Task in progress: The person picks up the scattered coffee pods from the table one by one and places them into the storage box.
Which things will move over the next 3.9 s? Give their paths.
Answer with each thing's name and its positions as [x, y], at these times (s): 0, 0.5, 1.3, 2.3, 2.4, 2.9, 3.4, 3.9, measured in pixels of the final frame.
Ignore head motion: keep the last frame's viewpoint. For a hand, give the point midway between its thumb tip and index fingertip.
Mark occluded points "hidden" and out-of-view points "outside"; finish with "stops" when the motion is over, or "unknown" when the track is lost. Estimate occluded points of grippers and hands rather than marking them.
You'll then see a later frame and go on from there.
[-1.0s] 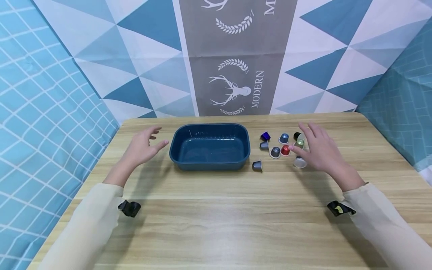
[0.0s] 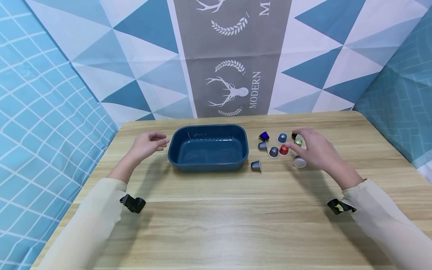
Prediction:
dark teal storage box: [208, 148] [208, 148] [208, 148] [208, 148] [209, 150] [208, 155] [210, 159] [212, 161]
dark gray coffee pod: [256, 166] [256, 166] [256, 166] [256, 166] [256, 166] [257, 167] [262, 163] [265, 159]
left hand: [162, 138] [163, 140] [166, 141] [166, 147] [167, 147] [165, 152] [166, 156] [168, 158]
right hand: [287, 138] [282, 142] [267, 154] [253, 166] [252, 167] [253, 170] [260, 165] [260, 160]

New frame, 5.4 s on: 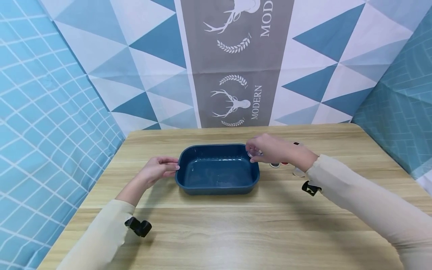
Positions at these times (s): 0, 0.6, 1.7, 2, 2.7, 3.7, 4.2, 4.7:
dark gray coffee pod: [254, 153] [238, 149] [217, 148] [210, 150] [195, 155] [191, 161] [190, 163] [189, 164]
right hand: [246, 158] [229, 153] [209, 151] [203, 153] [188, 159] [186, 166] [185, 169] [184, 169]

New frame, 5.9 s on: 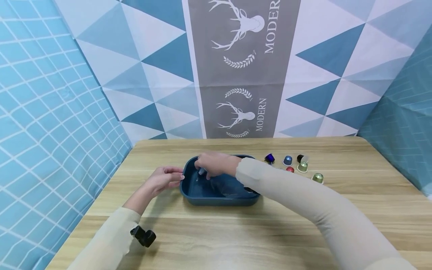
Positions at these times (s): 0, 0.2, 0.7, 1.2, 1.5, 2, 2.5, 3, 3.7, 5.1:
right hand: [198, 177] [200, 177] [206, 176] [212, 175] [216, 173] [223, 170] [236, 171] [252, 168] [270, 169] [291, 181]

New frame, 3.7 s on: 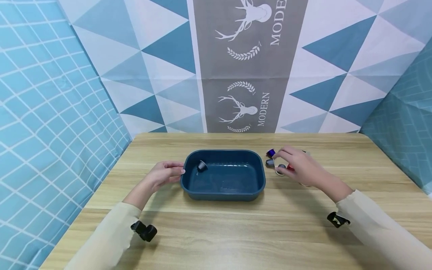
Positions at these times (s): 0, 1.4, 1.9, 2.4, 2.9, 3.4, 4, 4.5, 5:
gray coffee pod with silver lid: hidden [305, 179] [305, 179] [305, 181] [302, 178] [298, 174] [292, 171] [287, 169] [285, 167]
right hand: [272, 165] [293, 178] [296, 180] [300, 184] [297, 182] [292, 178] [286, 174] [282, 172] [280, 169]

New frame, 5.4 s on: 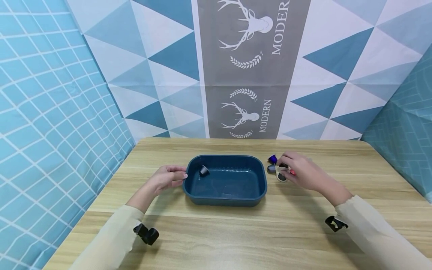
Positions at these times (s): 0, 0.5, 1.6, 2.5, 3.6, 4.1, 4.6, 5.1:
gray coffee pod with silver lid: [282, 168] [275, 166] [261, 163] [249, 163] [230, 160] [223, 157] [218, 157] [211, 162]
right hand: [277, 171] [269, 168] [254, 166] [241, 165] [222, 162] [216, 160] [210, 160] [205, 166]

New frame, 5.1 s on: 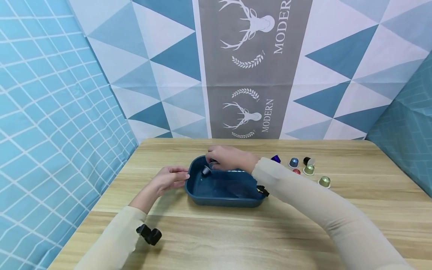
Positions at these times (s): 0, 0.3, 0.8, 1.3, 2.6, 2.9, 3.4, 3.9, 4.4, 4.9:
gray coffee pod with silver lid: [213, 163] [212, 166] [211, 170] hidden [215, 173] stops
right hand: [207, 166] [207, 170] [206, 173] [205, 174] [211, 174] [217, 173] [223, 171] [230, 167] [242, 165] [260, 165]

